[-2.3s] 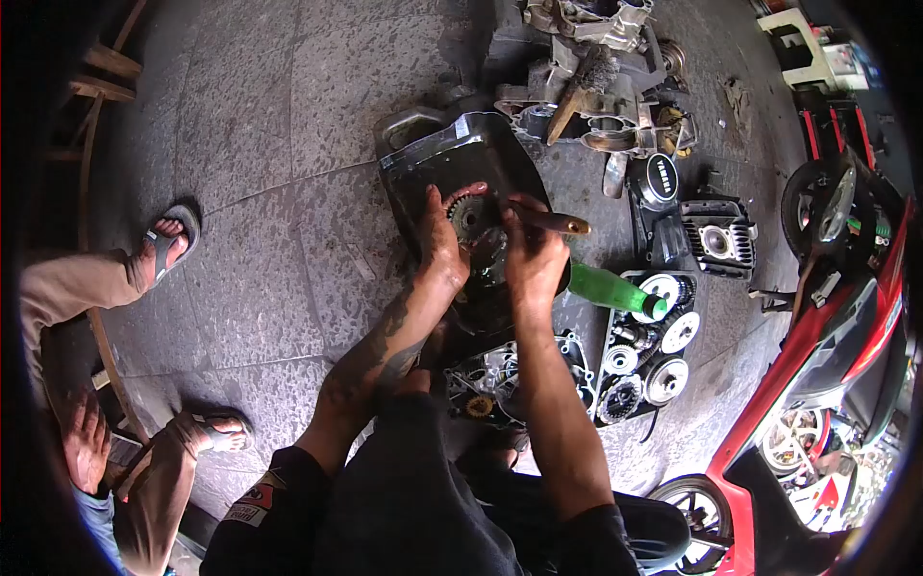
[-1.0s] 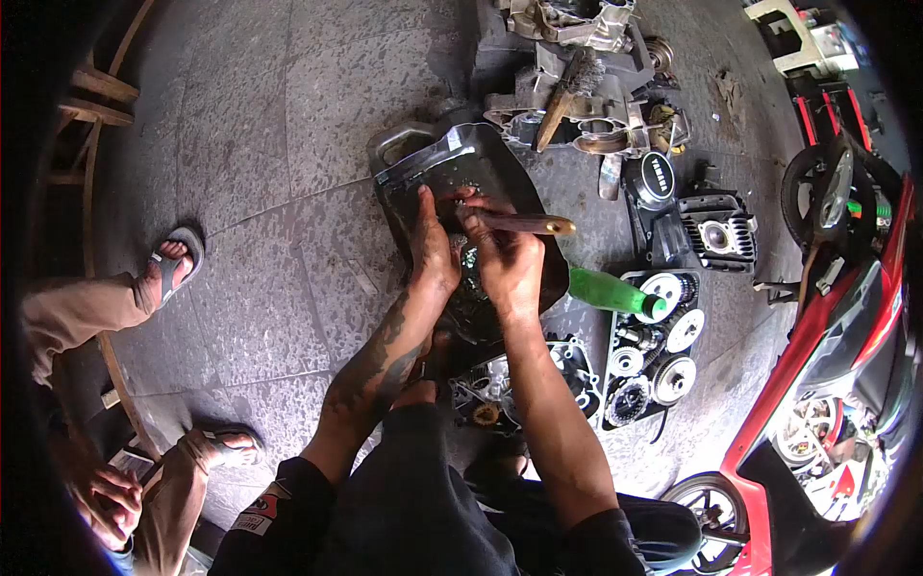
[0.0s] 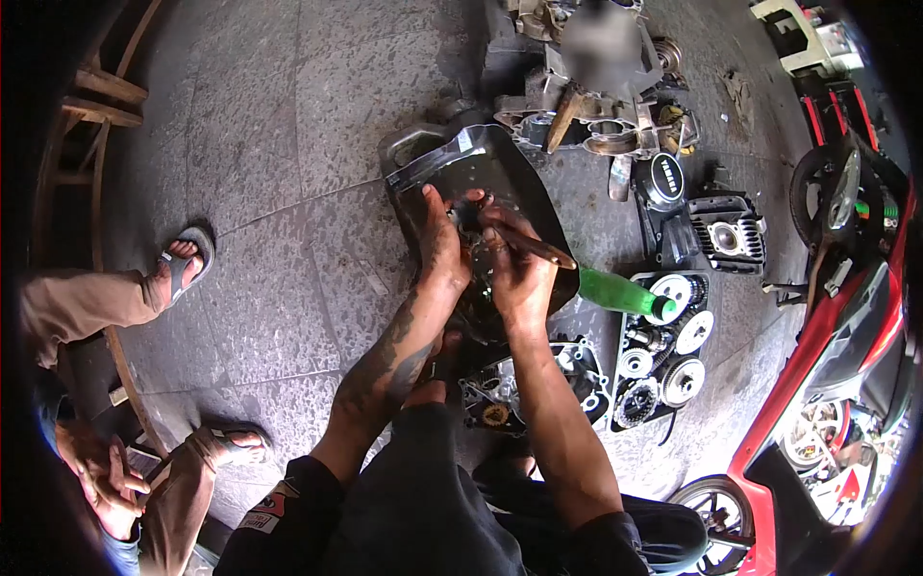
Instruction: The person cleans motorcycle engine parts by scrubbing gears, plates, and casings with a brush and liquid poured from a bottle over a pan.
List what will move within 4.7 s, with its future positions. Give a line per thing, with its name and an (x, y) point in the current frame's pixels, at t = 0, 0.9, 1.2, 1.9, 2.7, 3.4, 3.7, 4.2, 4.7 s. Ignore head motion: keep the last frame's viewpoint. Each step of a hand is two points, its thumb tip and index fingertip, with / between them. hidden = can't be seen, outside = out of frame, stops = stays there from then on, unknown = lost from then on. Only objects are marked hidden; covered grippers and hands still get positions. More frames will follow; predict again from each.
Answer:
larger steel gear: (466, 220) (468, 230) (457, 224) (466, 227) (446, 219) (456, 224) (458, 219) (468, 230) (466, 222)
wooden-handled paintbrush: (519, 240) (524, 234) (533, 250) (547, 238) (499, 239) (511, 231) (505, 241) (525, 224) (526, 251)
left hand: (421, 186)/(479, 197) (424, 199)/(476, 196) (418, 196)/(466, 192) (448, 196)/(468, 198) (400, 198)/(451, 193) (420, 199)/(467, 196) (416, 197)/(468, 193) (429, 205)/(470, 204) (430, 195)/(476, 193)
right hand: (493, 234)/(493, 220) (502, 229)/(500, 214) (501, 250)/(501, 236) (522, 231)/(528, 219) (479, 243)/(485, 227) (478, 233)/(476, 220) (474, 239)/(473, 224) (502, 220)/(503, 205) (498, 247)/(498, 235)

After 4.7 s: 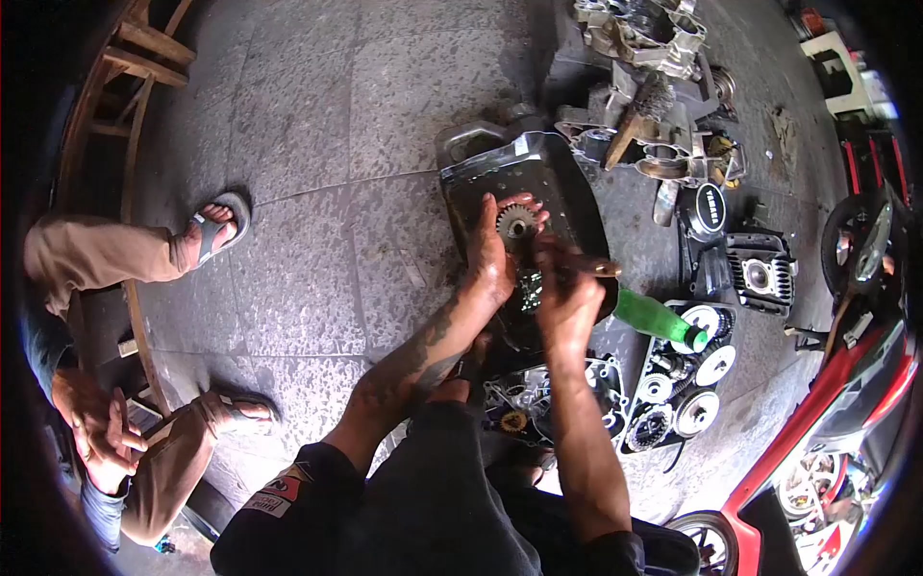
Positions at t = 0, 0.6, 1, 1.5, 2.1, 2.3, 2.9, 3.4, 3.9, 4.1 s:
wooden-handled paintbrush: (574, 264) (604, 263) (597, 257) (576, 264) (567, 243) (576, 239) (577, 243) (585, 249) (584, 234) (573, 245)
left hand: (485, 194)/(529, 198) (500, 202)/(523, 209) (509, 193)/(535, 207) (493, 193)/(528, 196) (482, 187)/(526, 192) (486, 185)/(534, 195) (498, 187)/(531, 191) (504, 195)/(543, 202) (502, 199)/(536, 206) (495, 194)/(538, 200)
right hand: (547, 256)/(549, 244) (579, 251)/(586, 244) (564, 244)/(568, 233) (559, 257)/(565, 248) (544, 238)/(548, 226) (548, 233)/(555, 216) (549, 237)/(554, 221) (558, 239)/(563, 225) (558, 227)/(561, 212) (550, 250)/(551, 233)

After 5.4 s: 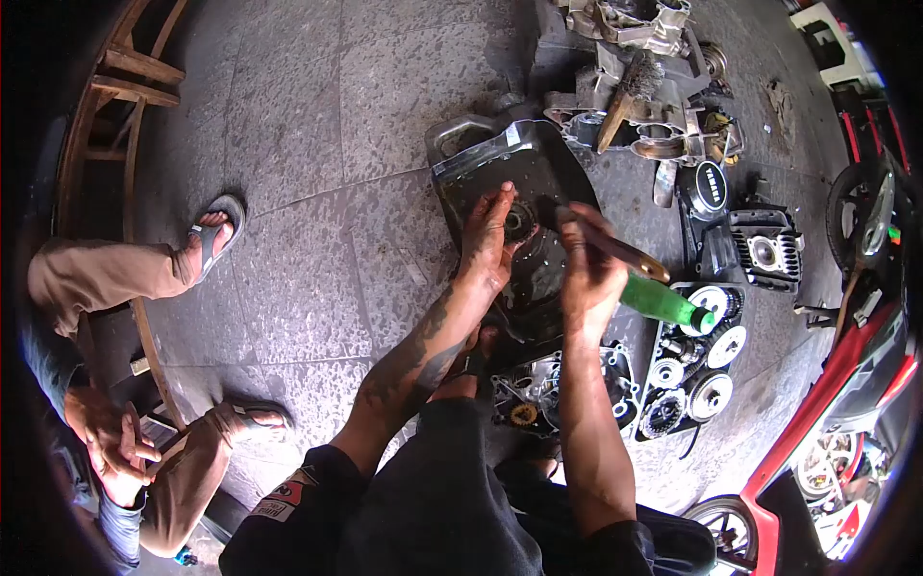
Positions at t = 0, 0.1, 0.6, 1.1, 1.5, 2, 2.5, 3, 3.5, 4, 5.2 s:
larger steel gear: (516, 220) (507, 213) (508, 207) (522, 214) (528, 198) (522, 211) (520, 218) stops
wooden-handled paintbrush: (606, 243) (586, 251) (527, 326) stops
green plastic bottle: (663, 302) (663, 302) (663, 302) (662, 301) (691, 301) (615, 295) (611, 288) (611, 287) (600, 300) (615, 290) (623, 290)
left hand: (509, 186)/(510, 188) (504, 183)/(498, 185) (488, 185)/(507, 181) (512, 188)/(532, 184) (543, 209)/(535, 155) (502, 181)/(538, 186) (506, 183)/(539, 197) (508, 186)/(544, 196) (515, 195)/(533, 191) (511, 188)/(528, 197) (503, 181)/(538, 197)
right hand: (567, 229)/(572, 218) (554, 244)/(557, 230) (594, 318)/(591, 287) (630, 305)/(668, 297) (650, 299)/(690, 290) (627, 344)/(650, 290) (622, 332)/(649, 295) (621, 332)/(645, 294) (615, 348)/(641, 311) (625, 341)/(649, 293) (633, 342)/(658, 292)

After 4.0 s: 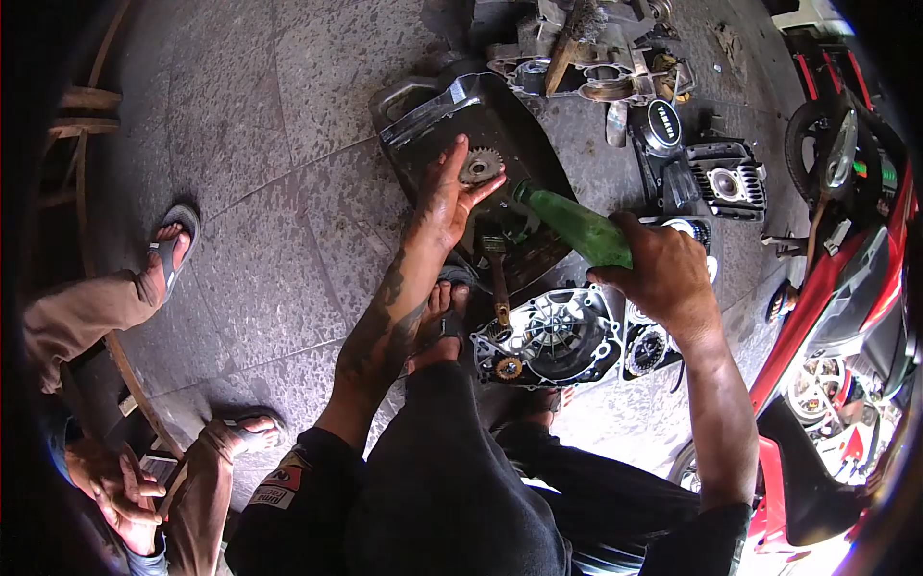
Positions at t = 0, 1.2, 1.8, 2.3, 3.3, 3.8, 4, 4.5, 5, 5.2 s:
larger steel gear: (480, 167) (477, 173) (478, 164) (482, 169) (481, 177) (481, 175) (482, 176) (487, 159) (462, 167) (509, 188)
green plastic bottle: (581, 228) (589, 227) (575, 237) (576, 243) (580, 234) (573, 246) (577, 240) (676, 286) (748, 439) (718, 474)
left hand: (462, 142)/(480, 149) (453, 136)/(491, 148) (462, 150)/(484, 137) (470, 147)/(475, 142) (463, 149)/(498, 148) (470, 151)/(498, 152) (467, 155)/(495, 151) (503, 171)/(499, 138) (491, 178)/(480, 148) (523, 182)/(536, 182)
right hand: (599, 277)/(616, 227) (609, 277)/(626, 224) (593, 280)/(610, 238) (601, 291)/(616, 241) (599, 278)/(616, 235) (595, 290)/(610, 248) (598, 291)/(615, 242) (663, 345)/(693, 280) (720, 441)/(735, 433) (705, 479)/(707, 459)

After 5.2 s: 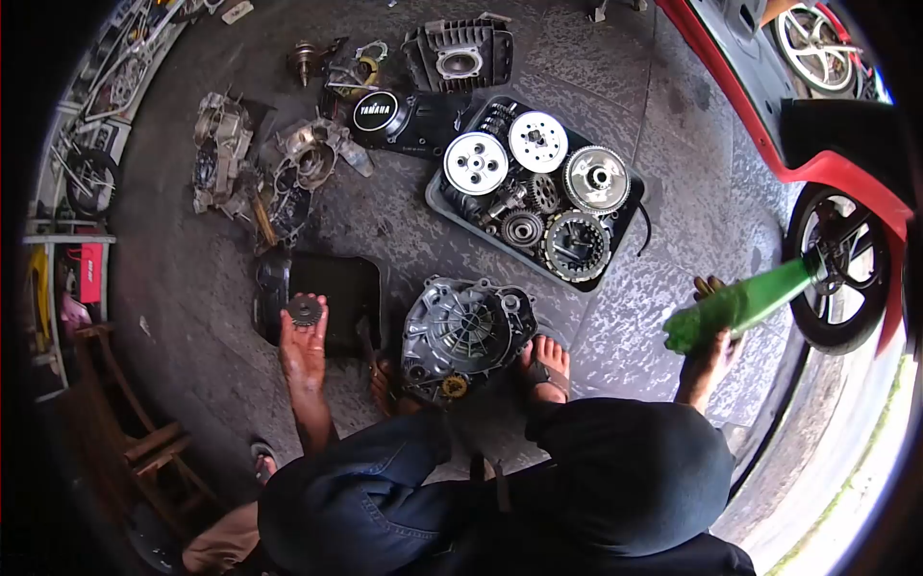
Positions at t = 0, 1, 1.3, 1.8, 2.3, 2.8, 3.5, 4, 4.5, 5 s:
larger steel gear: (303, 310) (486, 213) stops
wooden-handled paintbrush: (368, 348) (368, 348) (368, 348) (368, 348) (368, 348) (368, 348) (368, 348) (368, 348) (362, 352) (349, 314)
green plastic bottle: (741, 305) (737, 313) (702, 296) (583, 275) (563, 284) (507, 249) (392, 243) (382, 251) stops
small steel pinion gear: (415, 373) (415, 373) (415, 373) (416, 371) (416, 369) (416, 367) (309, 321) (309, 316) stops
left hand: (281, 313)/(301, 295) (489, 191)/(496, 177) (405, 189)/(410, 182) (416, 373)/(417, 354) (414, 368)/(417, 355) (410, 385)/(411, 355) (280, 326)/(303, 301) (283, 321)/(298, 300) (279, 317)/(292, 299) (283, 315)/(289, 304)
right hand: (726, 329)/(735, 285) (729, 332)/(732, 298) (676, 314)/(694, 277) (569, 299)/(598, 259) (553, 307)/(585, 256) (493, 290)/(523, 233) (414, 262)/(398, 221) (399, 358)/(365, 357) (378, 354)/(355, 350) (347, 315)/(334, 306)

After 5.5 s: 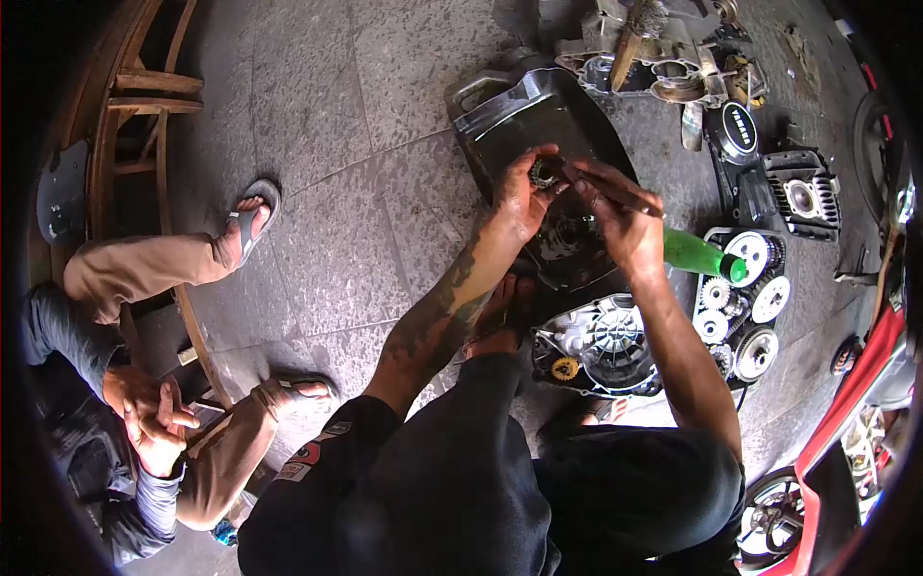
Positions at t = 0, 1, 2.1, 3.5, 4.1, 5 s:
wooden-handled paintbrush: (606, 187) (584, 214) (595, 214) (596, 217) (599, 222) (610, 194)
left hand: (532, 151)/(551, 150) (523, 147)/(545, 147) (526, 151)/(536, 134) (537, 142)/(554, 150) (528, 144)/(548, 144) (517, 139)/(555, 145)
right hand: (588, 189)/(581, 170) (567, 218)/(553, 199) (568, 219)/(559, 201) (581, 204)/(570, 179) (578, 209)/(564, 187) (585, 190)/(580, 177)

